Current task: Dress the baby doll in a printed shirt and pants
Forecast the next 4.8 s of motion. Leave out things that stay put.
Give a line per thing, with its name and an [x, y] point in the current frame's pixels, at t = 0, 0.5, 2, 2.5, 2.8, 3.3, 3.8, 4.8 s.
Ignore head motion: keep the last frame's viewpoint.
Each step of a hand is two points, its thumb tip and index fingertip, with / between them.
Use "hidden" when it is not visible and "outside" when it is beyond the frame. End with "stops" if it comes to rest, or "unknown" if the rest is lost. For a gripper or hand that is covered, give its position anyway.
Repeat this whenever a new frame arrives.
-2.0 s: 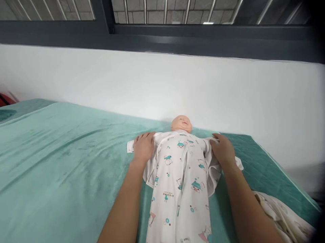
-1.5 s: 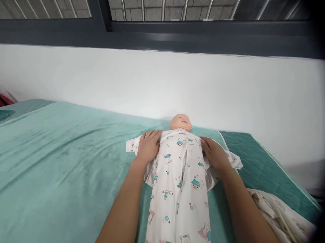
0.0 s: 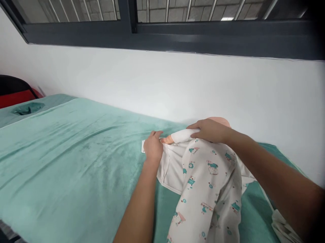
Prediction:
baby doll with white cloth body: [208, 138] [205, 139] [196, 138] [189, 136] [187, 136] [183, 131] [181, 134] [191, 142]
white pants with teal print: [209, 189] [209, 189] [209, 189] [209, 189] [209, 189] [209, 189] [209, 189] [199, 207]
white printed baby shirt: [171, 169] [171, 169] [228, 179] [225, 175] [226, 175] [223, 172] [230, 173] [250, 176]
left hand: [157, 141]/[163, 133] [158, 143]/[163, 132] [231, 157]/[229, 154] [226, 155]/[225, 150] [229, 154]/[226, 151] [224, 144]/[225, 141] [227, 147]/[228, 142] [190, 156]/[195, 148]
right hand: [192, 135]/[187, 130] [191, 135]/[186, 132] [236, 154]/[232, 151] [240, 154]/[233, 154] [239, 153]/[232, 155] [248, 155]/[239, 152] [252, 157]/[249, 147] [214, 160]/[209, 148]

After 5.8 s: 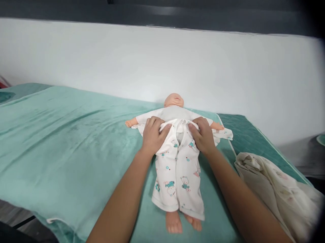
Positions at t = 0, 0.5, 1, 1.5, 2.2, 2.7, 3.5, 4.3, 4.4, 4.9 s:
white pants with teal print: [178, 167] [177, 178] [178, 180] [179, 182] [181, 178] [179, 176] [179, 180] [179, 180] [179, 179] [179, 174]
left hand: [169, 125]/[165, 126] [168, 128]/[162, 138] [166, 127]/[159, 139] [163, 135]/[159, 143] [166, 135]/[163, 141] [165, 134]/[162, 140] [168, 149]/[167, 148] [160, 144]/[163, 149] [155, 151]/[162, 149] [157, 154]/[160, 150]
right hand: [190, 124]/[191, 127] [189, 129]/[196, 138] [190, 132]/[197, 141] [193, 141]/[196, 133] [189, 128]/[185, 125] [197, 129]/[192, 126] [180, 146]/[190, 146] [189, 149]/[194, 147] [192, 155]/[195, 147] [192, 159]/[196, 152]

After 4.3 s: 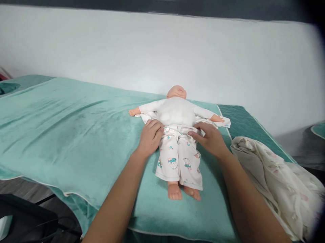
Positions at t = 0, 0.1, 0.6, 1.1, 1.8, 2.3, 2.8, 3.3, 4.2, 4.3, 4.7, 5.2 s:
baby doll with white cloth body: [176, 117] [176, 117] [176, 117] [176, 117] [176, 117] [176, 117] [176, 117] [176, 117] [176, 121] [176, 117] [123, 94] [95, 98]
white pants with teal print: [179, 157] [179, 157] [178, 154] [176, 146] [177, 156] [175, 195] hidden hidden [132, 148] stops
left hand: [162, 128]/[165, 132] [158, 134]/[164, 132] [159, 137]/[162, 133] [160, 140]/[164, 136] [175, 192]/[177, 154] outside/[171, 201] unknown
right hand: [189, 132]/[193, 131] [191, 138]/[194, 132] [191, 142]/[194, 136] [193, 141]/[193, 134] [183, 191]/[192, 158] outside unknown

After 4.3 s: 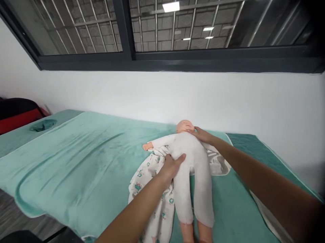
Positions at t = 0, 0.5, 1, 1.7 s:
baby doll with white cloth body: [190, 155] [146, 141] [121, 139] [115, 147]
white pants with teal print: [150, 186] [150, 186] [150, 186] outside
white printed baby shirt: [217, 163] [217, 163] [217, 163] [198, 168]
left hand: [185, 153]/[178, 152] [135, 136]/[139, 138] [110, 139]/[113, 142] [169, 198]/[173, 193]
right hand: [188, 129]/[192, 128] [156, 120]/[164, 119] unknown

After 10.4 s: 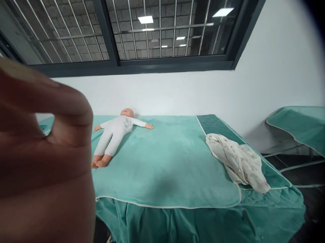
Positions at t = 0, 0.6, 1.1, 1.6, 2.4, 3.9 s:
cream baby shirt: [235, 160] [233, 155] [210, 146] [165, 173] [160, 176] [169, 163]
cream printed baby pants: [249, 162] [249, 156] [216, 158] [170, 179] [179, 161] [232, 154]

